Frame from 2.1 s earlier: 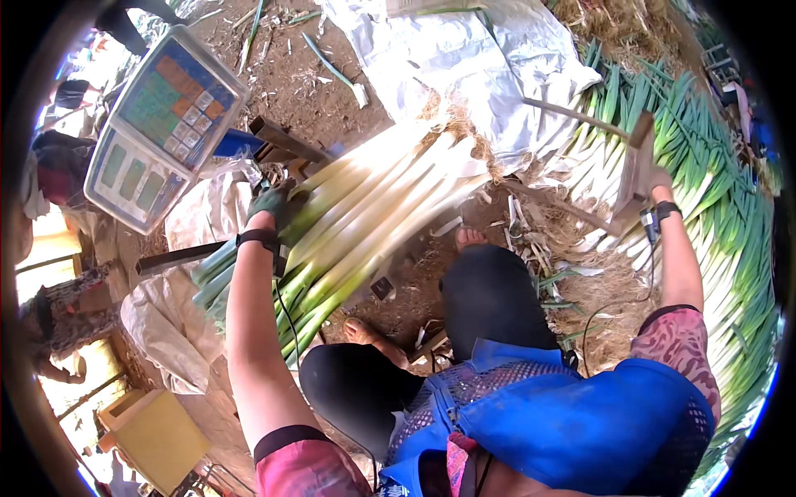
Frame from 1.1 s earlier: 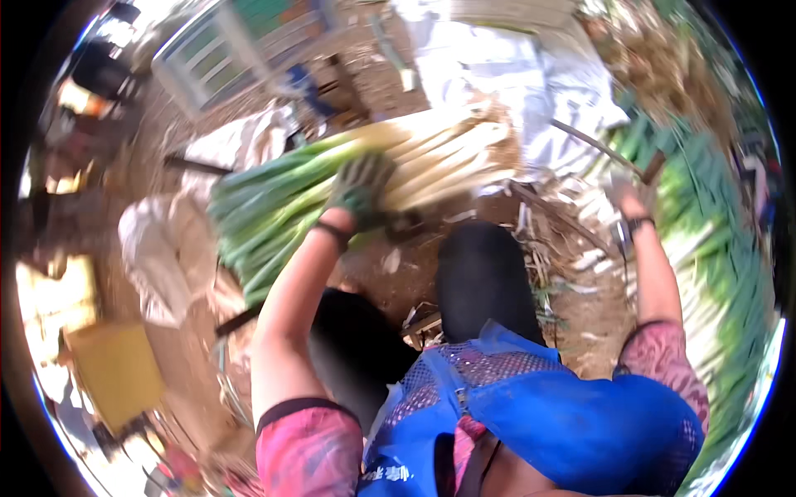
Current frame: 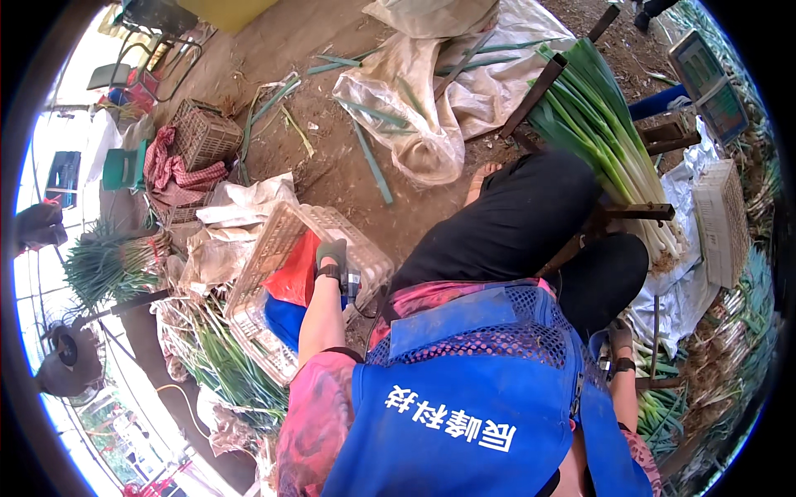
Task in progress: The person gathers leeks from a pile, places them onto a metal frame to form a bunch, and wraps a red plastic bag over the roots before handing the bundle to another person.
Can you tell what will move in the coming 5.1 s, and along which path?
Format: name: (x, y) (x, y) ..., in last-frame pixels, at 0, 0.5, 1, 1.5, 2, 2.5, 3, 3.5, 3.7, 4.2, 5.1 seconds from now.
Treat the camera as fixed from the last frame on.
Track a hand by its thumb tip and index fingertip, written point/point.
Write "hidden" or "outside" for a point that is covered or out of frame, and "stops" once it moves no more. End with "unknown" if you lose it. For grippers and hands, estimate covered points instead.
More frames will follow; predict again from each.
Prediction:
beige plastic basket with bags: (305, 292) (321, 227) (324, 216) (324, 216) (324, 216) (324, 216) (324, 216) (324, 216) hidden hidden hidden
red plastic bag: (296, 271) (296, 271) (336, 195) (329, 198) (321, 193) (351, 88) (638, 124) (752, 267) (740, 290) (735, 288) (691, 243)
left hand: (344, 239)/(337, 241) (393, 156)/(390, 164) (355, 229)/(345, 215) (307, 182)/(303, 178) (314, 194)/(305, 199) (343, 131)/(339, 113) (527, 136)/(533, 112) (701, 221)/(734, 222) (720, 214)/(719, 208) (716, 209)/(715, 202) (687, 196)/(681, 205)
right hand: (609, 320)/(609, 313) (622, 319)/(621, 316) (604, 353)/(604, 352) (608, 342)/(606, 337) (612, 347)/(610, 344) (643, 203)/(636, 190) (642, 148)/(630, 144) (704, 259)/(710, 261) (703, 292)/(712, 291) (711, 308)/(719, 306) (666, 262)/(662, 258)

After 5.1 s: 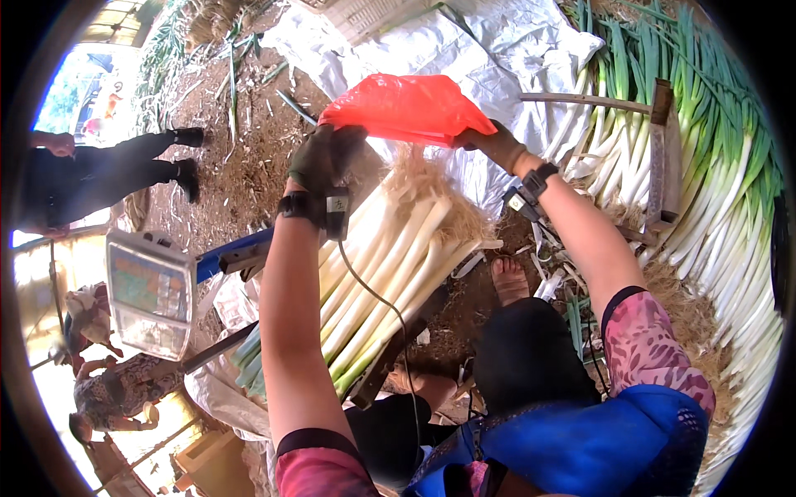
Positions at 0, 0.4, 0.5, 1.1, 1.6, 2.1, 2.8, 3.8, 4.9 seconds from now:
red plastic bag: (404, 109) (433, 182) (462, 193) (448, 183) (463, 183) (464, 175) (459, 174) (460, 161) (392, 140)
left hand: (328, 118)/(350, 118) (379, 193)/(395, 176) (366, 196)/(372, 192) (381, 166)/(389, 162) (374, 172)/(371, 174) (375, 163)/(381, 151) (388, 165)/(395, 158) (401, 158)/(411, 151) (359, 190)/(365, 187)
right hand: (457, 131)/(453, 128) (499, 223)/(487, 212) (496, 257)/(486, 245) (483, 221)/(476, 213) (456, 234)/(460, 220) (471, 234)/(474, 224) (461, 217)/(460, 209) (452, 179)/(450, 180) (432, 118)/(421, 120)

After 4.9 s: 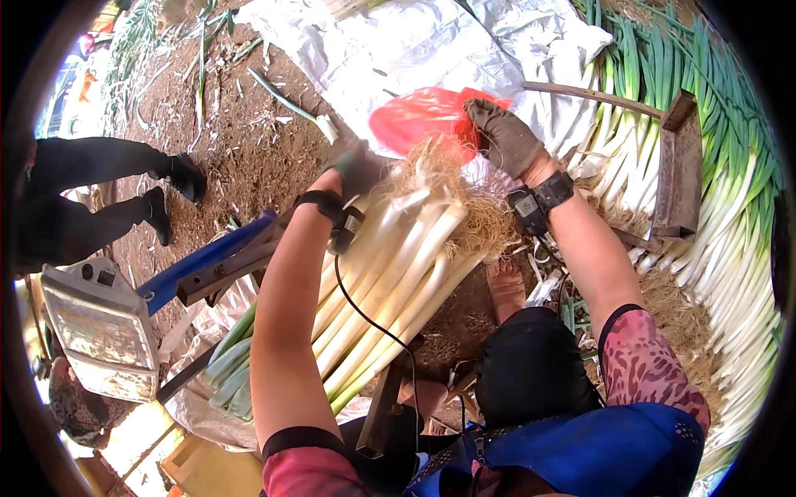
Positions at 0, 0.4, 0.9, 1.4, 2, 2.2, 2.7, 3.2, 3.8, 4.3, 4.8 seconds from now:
bunch of leeks: (373, 283) (373, 283) (373, 283) (373, 283) (373, 283) (373, 283) (373, 283) (373, 283) (312, 399) (325, 381) hidden
red plastic bag: (429, 121) (450, 131) (488, 157) (479, 182) (481, 201) (488, 222) (460, 207) (469, 224) (542, 464) outside hidden
left hand: (380, 171)/(386, 168) (407, 139)/(389, 119) (421, 156)/(431, 145) (406, 160)/(417, 154) (407, 164)/(414, 155) (406, 162)/(408, 158) (376, 183)/(373, 186) (365, 188)/(358, 179) (533, 239)/(514, 210) (267, 91)/(269, 93) (670, 214)/(654, 189)
right hand: (479, 103)/(465, 103) (490, 130)/(479, 137) (518, 222)/(521, 200) (505, 253)/(503, 228) (496, 272)/(489, 249) (498, 301)/(497, 288) (469, 256)/(480, 252) (479, 287)/(481, 291) (466, 278)/(462, 273) (439, 371)/(421, 334) (506, 324)/(477, 302)

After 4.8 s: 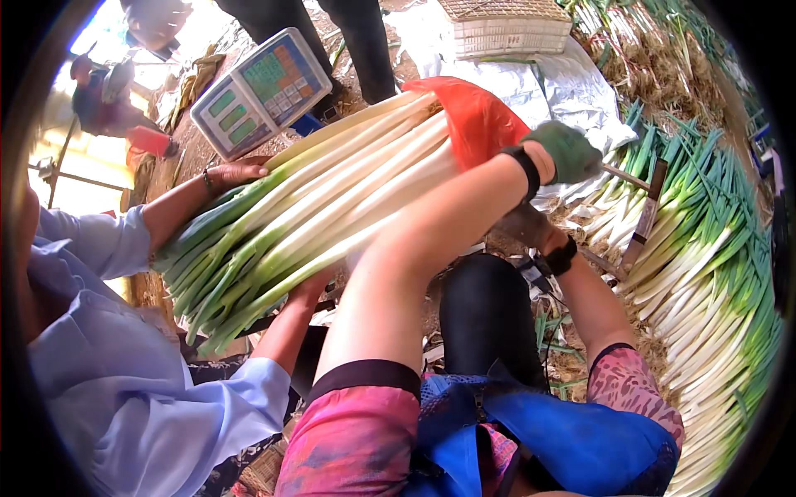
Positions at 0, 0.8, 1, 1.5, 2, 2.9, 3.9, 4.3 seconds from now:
left hand: (588, 167)/(583, 161) (510, 289)/(509, 278) (470, 314)/(475, 301) (329, 350)/(327, 337) (333, 355)/(328, 342) (367, 322)/(354, 297) (364, 329)/(354, 307) (357, 330)/(346, 304)
right hand: (483, 221)/(469, 202) (566, 289)/(568, 284) (614, 311)/(616, 308) (589, 295)/(586, 282) (555, 279)/(559, 273) (431, 275)/(431, 260) (427, 281)/(428, 271) (584, 262)/(588, 263)

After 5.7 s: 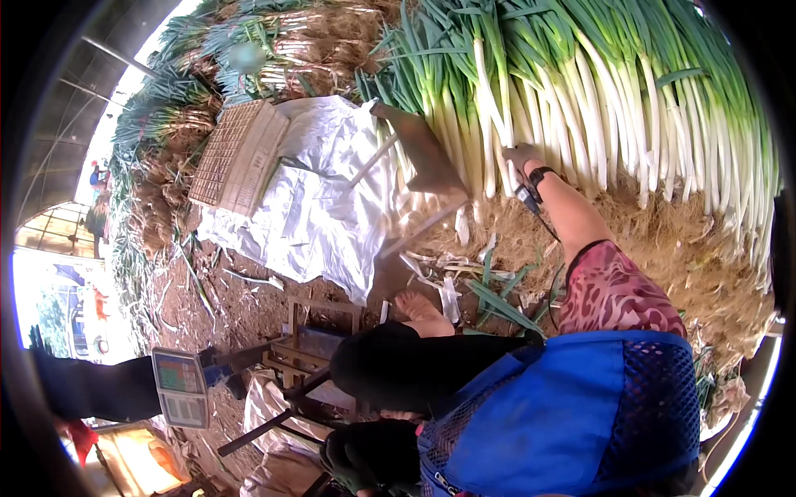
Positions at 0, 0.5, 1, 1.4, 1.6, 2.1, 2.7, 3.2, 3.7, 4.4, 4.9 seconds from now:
single leek: (489, 97) (458, 144) (245, 416) (273, 339) (286, 168) (562, 93) hidden hidden hidden hidden hidden
single leek: hidden hidden hidden hidden hidden hidden (584, 117) (547, 147) (556, 110) hidden hidden
right hand: (506, 149)/(512, 156) (446, 184)/(437, 178) (307, 442)/(296, 430) (307, 355)/(280, 346) (312, 242)/(306, 225) (565, 114)/(577, 110) (575, 161)/(583, 162) (520, 219)/(532, 218) (572, 117)/(578, 124) (606, 99)/(607, 102) (595, 105)/(602, 108)

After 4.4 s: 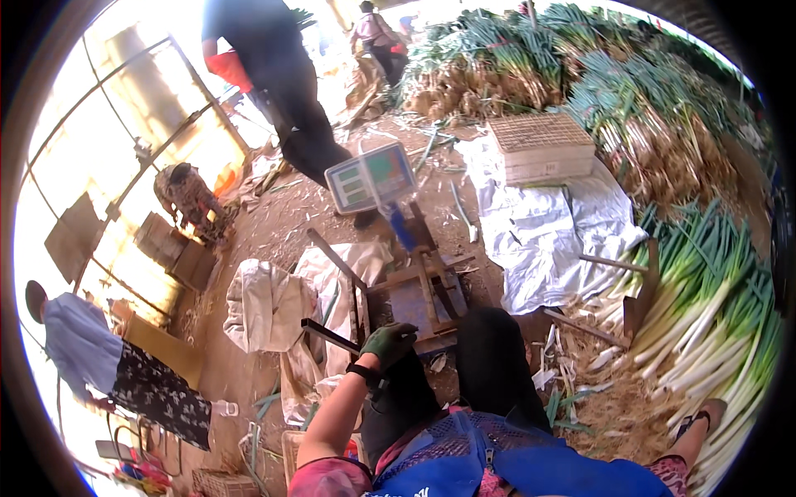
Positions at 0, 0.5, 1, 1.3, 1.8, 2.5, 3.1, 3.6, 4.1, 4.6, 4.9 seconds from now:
single leek: hidden hidden hidden hidden (731, 417) (625, 190) (390, 263) (411, 269) (354, 300) (370, 323) (404, 165)
green leek leaf tips: hidden hidden hidden hidden hidden hidden (204, 205) (181, 250) (217, 236) (221, 326) (194, 379)
left hand: (413, 335)/(414, 327) (416, 328)/(414, 321) (421, 326)/(421, 318) (409, 322)/(409, 320) (409, 319)/(414, 313) (443, 288)/(452, 276) (265, 174)/(301, 155) (223, 219)/(237, 225) (221, 284)/(221, 286) (198, 341)/(199, 342) (216, 360)/(200, 355)
right hand: (715, 403)/(713, 406) (707, 399)/(707, 406) (705, 406)/(709, 409) (708, 398)/(722, 394) (709, 429)/(710, 439) (597, 235)/(581, 243) (501, 347)/(502, 327) (559, 276)/(557, 264) (515, 283)/(503, 269) (530, 261)/(522, 244) (521, 191)/(521, 173)

